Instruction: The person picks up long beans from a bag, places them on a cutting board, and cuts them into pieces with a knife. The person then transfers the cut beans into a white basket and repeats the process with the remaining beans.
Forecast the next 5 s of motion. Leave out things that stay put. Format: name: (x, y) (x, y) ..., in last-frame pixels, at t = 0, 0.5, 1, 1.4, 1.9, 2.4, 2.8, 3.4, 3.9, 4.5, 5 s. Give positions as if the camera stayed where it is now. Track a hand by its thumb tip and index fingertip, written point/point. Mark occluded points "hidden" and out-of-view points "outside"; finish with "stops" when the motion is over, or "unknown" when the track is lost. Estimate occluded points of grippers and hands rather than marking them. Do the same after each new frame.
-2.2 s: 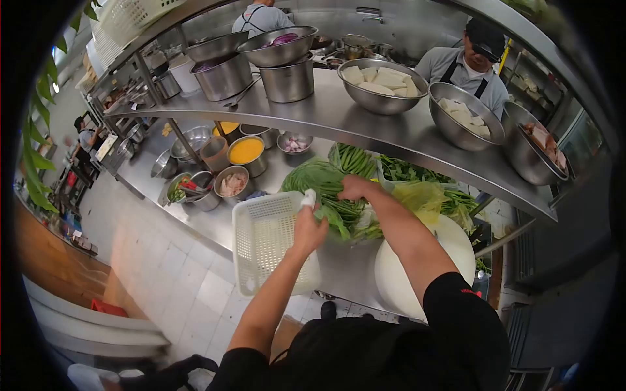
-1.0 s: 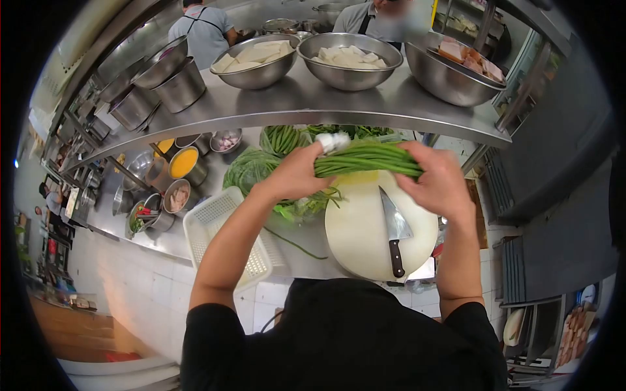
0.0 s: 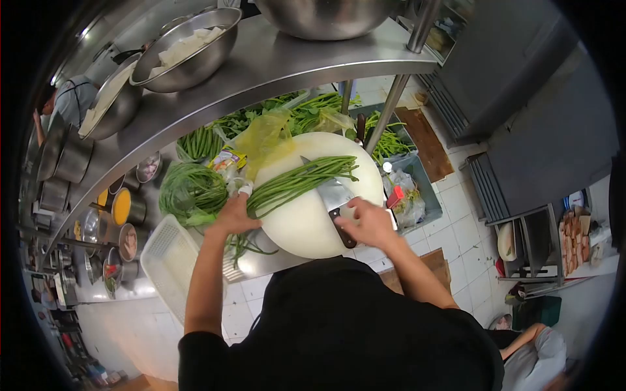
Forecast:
kitchen knife with dark handle: (334, 203) (383, 222) (385, 200) (353, 183) (337, 176) (336, 179) (394, 208) (426, 231) (413, 232) (348, 182) (325, 180)
bunch of long green beans: (289, 183) (293, 178) (287, 180) (278, 195) (278, 196) (279, 198) (283, 189) (283, 189) (271, 194) (274, 204) (263, 213)
left hand: (259, 216)/(248, 184) (289, 180)/(281, 165) (331, 198)/(335, 187) (326, 193)/(317, 169) (325, 194)/(317, 172) (315, 193)/(310, 171) (352, 195)/(346, 149) (389, 169)/(385, 162) (351, 171)/(345, 138) (327, 193)/(306, 166) (307, 202)/(295, 184)
right hand: (342, 218)/(352, 204) (407, 246)/(408, 230) (400, 227)/(401, 207) (370, 220)/(371, 186) (350, 211)/(349, 179) (352, 211)/(349, 179) (404, 238)/(410, 208) (432, 260)/(440, 242) (429, 259)/(431, 237) (368, 209)/(361, 180) (349, 208)/(335, 182)

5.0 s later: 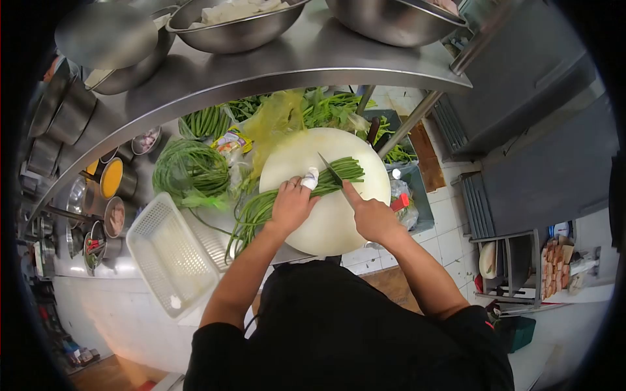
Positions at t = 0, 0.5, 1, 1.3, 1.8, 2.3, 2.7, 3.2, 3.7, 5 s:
kitchen knife with dark handle: (337, 178) (315, 191) (306, 187) (350, 211) (370, 224) (322, 203) (182, 261) (309, 208) (357, 214) (370, 199)
bunch of long green beans: (266, 203) (266, 198) (261, 203) (252, 191) (252, 193) (252, 193) (252, 193) (257, 190) (240, 174) (299, 189)
left hand: (317, 197)/(308, 177) (297, 206)/(278, 167) (292, 199)/(281, 181) (281, 177)/(266, 157) (353, 180)/(335, 148) (318, 167)/(305, 153) (158, 237)/(147, 237) (249, 215)/(226, 181) (256, 177)/(242, 166) (321, 200)/(317, 165)
right hand: (362, 209)/(350, 181) (343, 221)/(330, 184) (329, 214)/(318, 182) (368, 240)/(367, 208) (373, 244)/(380, 220) (323, 219)/(326, 187) (191, 266)/(173, 240) (322, 235)/(320, 198) (360, 243)/(370, 212) (383, 222)/(383, 192)

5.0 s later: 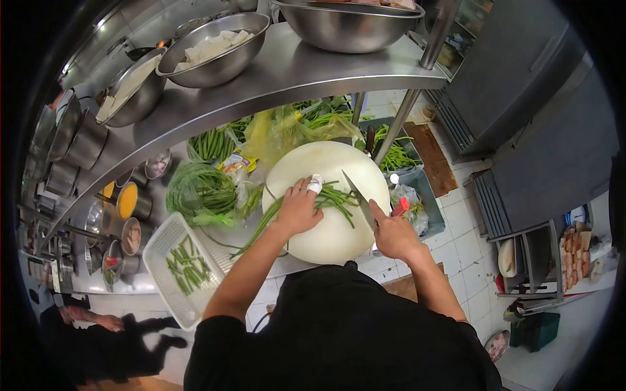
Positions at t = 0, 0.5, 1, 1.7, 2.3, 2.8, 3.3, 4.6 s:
kitchen knife with dark handle: (365, 205) (335, 197) (325, 194) (315, 207) (350, 215) (387, 259) (353, 217) (366, 210)
bunch of long green beans: (298, 201) (304, 201) (302, 204) (293, 212) (296, 212) (291, 225) (291, 225) (285, 218)
left hand: (320, 210)/(313, 177) (308, 207)/(299, 180) (306, 209)/(305, 191) (306, 221)/(290, 193) (310, 223)/(296, 195) (341, 199)/(317, 162) (348, 174)/(337, 165) (296, 223)/(304, 205)
right hand: (380, 226)/(377, 197) (351, 227)/(355, 200) (344, 217)/(348, 209) (338, 223)/(337, 212) (365, 235)/(372, 230) (398, 275)/(396, 273) (349, 224)/(350, 224) (379, 238)/(373, 225)

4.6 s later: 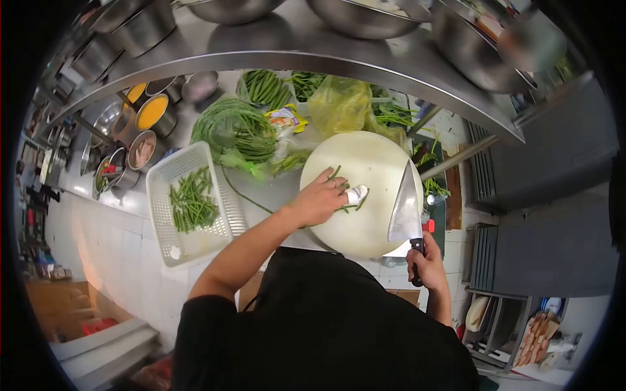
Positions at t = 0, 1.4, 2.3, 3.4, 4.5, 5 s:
kitchen knife with dark handle: (408, 219) (387, 208) (370, 205) (380, 215) (362, 179) (364, 188)
bunch of long green beans: (335, 195) (359, 198) (357, 197) (371, 186) (189, 201) (189, 201)
single long green bean: (246, 197) (246, 197) (246, 197) (246, 197) (266, 217) (274, 188)
left hand: (335, 204)/(351, 189) (357, 209)/(351, 180) (341, 210)/(333, 175) (388, 188)/(376, 172) (267, 218)/(275, 205) (262, 197)/(262, 180)
right hand: (410, 250)/(409, 235) (404, 238)/(408, 227) (389, 234)/(394, 225) (377, 220)/(378, 222) (360, 205)/(360, 197) (355, 205)/(355, 183)

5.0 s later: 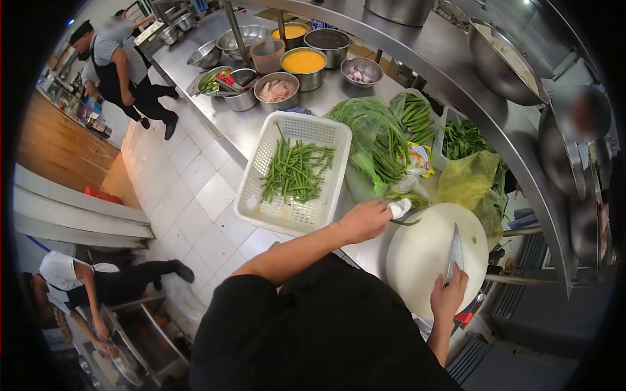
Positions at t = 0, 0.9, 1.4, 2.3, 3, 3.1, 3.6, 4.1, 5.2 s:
kitchen knife with dark handle: (454, 262) (458, 260) (458, 260) (458, 260) (457, 276) (466, 297) (474, 294) (471, 288) (460, 314)
bunch of long green beans: hidden (393, 166) (389, 170) (445, 187) (428, 237) (414, 238) stops
single long green bean: (401, 221) (459, 271) (458, 269) hidden hidden hidden hidden hidden hidden
left hand: (383, 219)/(394, 207) (385, 171)/(402, 154) (385, 166)/(396, 152) (488, 175)/(476, 146) (460, 265)/(468, 253) (456, 273)/(462, 259) (448, 280)/(459, 266) (447, 278)/(463, 264) (473, 283)/(490, 269)
right hand: (443, 273)/(457, 257) (460, 261)/(449, 260) (487, 263)/(478, 257) (454, 176)/(446, 181) (445, 301)/(466, 292) (457, 316)/(472, 308) (466, 321)/(474, 315) (465, 319)/(473, 312) (455, 328)/(454, 323)

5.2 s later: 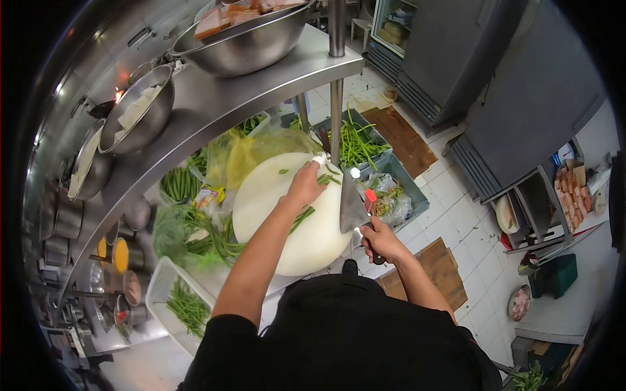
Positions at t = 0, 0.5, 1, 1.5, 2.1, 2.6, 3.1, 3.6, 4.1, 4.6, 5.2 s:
kitchen knife with dark handle: (354, 210) (400, 179) (341, 207) (308, 208) (294, 223) (304, 211) (289, 232) (299, 225) (283, 245) (292, 234) (282, 250)
bunch of long green beans: (249, 246) (249, 246) (258, 243) (263, 240) (264, 243) (273, 233) (267, 240) (275, 235) (275, 237) (275, 232) (283, 225)
left hand: (324, 186)/(318, 160) (362, 165)/(361, 148) (287, 235)/(278, 220) (290, 229)/(285, 219) (276, 247)/(263, 229) (290, 228)/(277, 216) (271, 249)/(261, 234) (284, 242)/(268, 228) (261, 255)/(253, 242) (276, 246)/(258, 231) (263, 256)/(254, 247)
right hand: (359, 226)/(358, 222) (401, 195)/(404, 194) (366, 224)/(363, 215) (333, 221)/(335, 213) (321, 232)/(321, 224) (322, 223)/(328, 214) (320, 243)/(319, 235) (322, 237)/(327, 228) (314, 259)/(313, 251) (315, 247)/(320, 239) (306, 254)/(308, 246)

